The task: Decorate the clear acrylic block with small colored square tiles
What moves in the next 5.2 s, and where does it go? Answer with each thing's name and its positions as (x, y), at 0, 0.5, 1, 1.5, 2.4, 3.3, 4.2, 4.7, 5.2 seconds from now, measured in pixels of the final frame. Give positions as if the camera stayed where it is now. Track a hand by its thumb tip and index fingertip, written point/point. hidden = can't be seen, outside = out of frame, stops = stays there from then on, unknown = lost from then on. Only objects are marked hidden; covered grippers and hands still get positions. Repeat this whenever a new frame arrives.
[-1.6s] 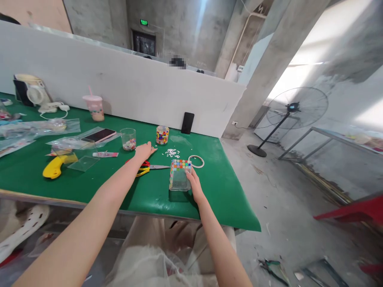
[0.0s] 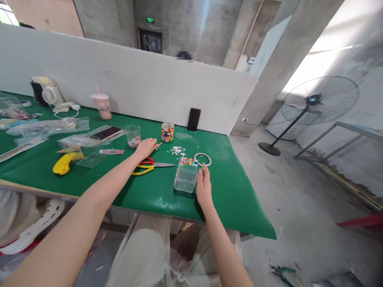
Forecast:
thin white tape roll: (203, 159) (203, 159) (203, 159) (203, 159) (188, 142) (194, 140) (192, 144) (193, 148) (192, 149)
left hand: (158, 147)/(157, 143) (154, 144)/(151, 142) (154, 144)/(151, 143) (151, 136)/(150, 135) (184, 143)/(188, 137) (184, 142)/(182, 138) (185, 147)/(186, 145) (187, 150)/(188, 148) (187, 151)/(189, 148)

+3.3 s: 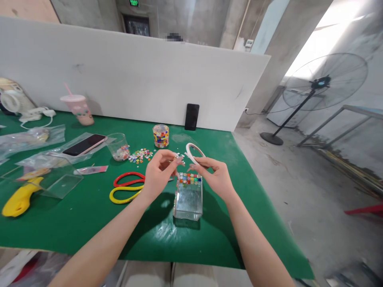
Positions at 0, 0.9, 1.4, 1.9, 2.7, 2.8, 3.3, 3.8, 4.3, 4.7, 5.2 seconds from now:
thin white tape roll: (196, 155) (192, 162) (194, 166) (194, 166) (195, 167) (195, 167) (195, 167) (194, 167) (192, 167) (191, 166) (189, 165)
left hand: (182, 160)/(177, 154) (184, 165)/(185, 162) (187, 169)/(188, 166) (186, 170)/(189, 166) (188, 168)/(189, 168) (188, 168)/(189, 168) (188, 168)/(187, 167) (188, 168)/(188, 168) (185, 161)/(186, 160) (184, 162)/(183, 156) (178, 157)/(175, 152)
right hand: (191, 166)/(189, 161) (195, 169)/(190, 165) (196, 170)/(189, 169) (196, 169)/(189, 167) (194, 170)/(188, 168) (194, 170)/(188, 168) (195, 170)/(189, 169) (194, 170)/(187, 168) (194, 171)/(187, 169) (189, 170)/(182, 168) (184, 170)/(178, 166)

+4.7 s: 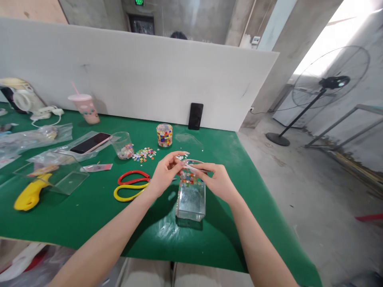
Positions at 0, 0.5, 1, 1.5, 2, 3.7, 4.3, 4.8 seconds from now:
thin white tape roll: (194, 166) (192, 164) (192, 164) (191, 162) (191, 162) (215, 160) (212, 163) (212, 163)
left hand: (187, 161)/(187, 156) (181, 157)/(178, 151) (183, 155)/(179, 150) (183, 153)/(178, 144) (170, 141)/(171, 140) (220, 156)/(218, 176) (202, 183)/(199, 189) (192, 173)/(191, 173)
right hand: (193, 170)/(185, 168) (187, 170)/(181, 166) (186, 169)/(180, 164) (186, 168)/(181, 163) (189, 169)/(183, 164) (201, 161)/(202, 155) (202, 163)/(202, 159) unknown

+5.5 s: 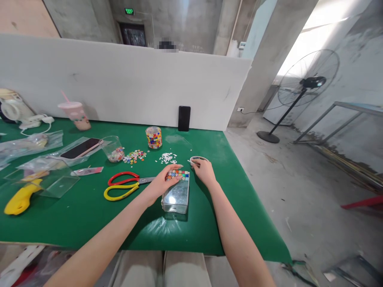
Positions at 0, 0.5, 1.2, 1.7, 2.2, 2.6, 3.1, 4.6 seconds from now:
thin white tape roll: (198, 162) (195, 162) (195, 155) (193, 155) (183, 147) (181, 139) (170, 144) (185, 137)
left hand: (181, 174)/(181, 165) (182, 178)/(181, 164) (180, 200)/(181, 165) (181, 197)/(177, 161) (162, 162)/(164, 151) (150, 155)/(151, 147) (138, 160)/(146, 166) (149, 135)/(148, 150)
right hand: (189, 163)/(190, 159) (188, 161)/(189, 157) (193, 154)/(190, 151) (191, 155)/(191, 148) (180, 160)/(182, 146) (181, 163)/(174, 138) (173, 171)/(150, 155) (193, 129)/(187, 126)

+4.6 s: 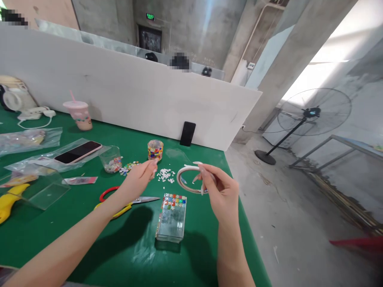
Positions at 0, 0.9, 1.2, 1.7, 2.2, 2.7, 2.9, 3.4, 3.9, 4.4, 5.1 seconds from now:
thin white tape roll: (193, 179) (191, 186) (191, 187) (191, 187) (190, 187) (191, 186) (189, 187) (190, 186) (190, 189) (192, 191) (195, 190)
left hand: (154, 161)/(151, 176) (180, 173)/(174, 196) (180, 171)/(172, 195) (179, 175)/(172, 196) (179, 173)/(173, 197) (183, 174)/(175, 195) (183, 175)/(174, 197) (181, 175)/(176, 197) (184, 179)/(179, 199) (185, 182)/(178, 204) (185, 180)/(180, 203)
right hand: (202, 172)/(196, 168) (202, 195)/(189, 189) (202, 196)/(189, 192) (202, 195)/(189, 191) (204, 193)/(190, 190) (203, 192)/(191, 188) (202, 193)/(190, 190) (193, 189)/(188, 186) (191, 190)/(185, 193) (190, 192)/(186, 195) (186, 192)/(186, 194)

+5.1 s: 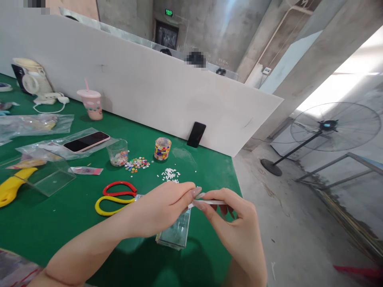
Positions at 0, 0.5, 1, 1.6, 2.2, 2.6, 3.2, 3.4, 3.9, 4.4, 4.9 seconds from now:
thin white tape roll: (209, 200) (215, 200) (213, 196) (226, 196) hidden hidden hidden (214, 196) stops
left hand: (200, 188)/(191, 213) (206, 193)/(189, 208) (206, 191)/(192, 205) (189, 161)/(177, 176) (199, 190)/(180, 199) (222, 211)/(196, 215) (226, 202)/(200, 210) (208, 214)/(202, 225) (202, 215)/(205, 219) (198, 209)/(199, 225) (202, 208)/(201, 224)
right hand: (199, 200)/(199, 203) (205, 199)/(202, 204) (212, 195)/(206, 192) (227, 198)/(233, 193) (193, 191)/(191, 183) (206, 237)/(207, 193) (220, 207)/(215, 202) (230, 201)/(223, 198) (218, 202)/(211, 198) (214, 198)/(205, 197) (213, 199)/(204, 197)

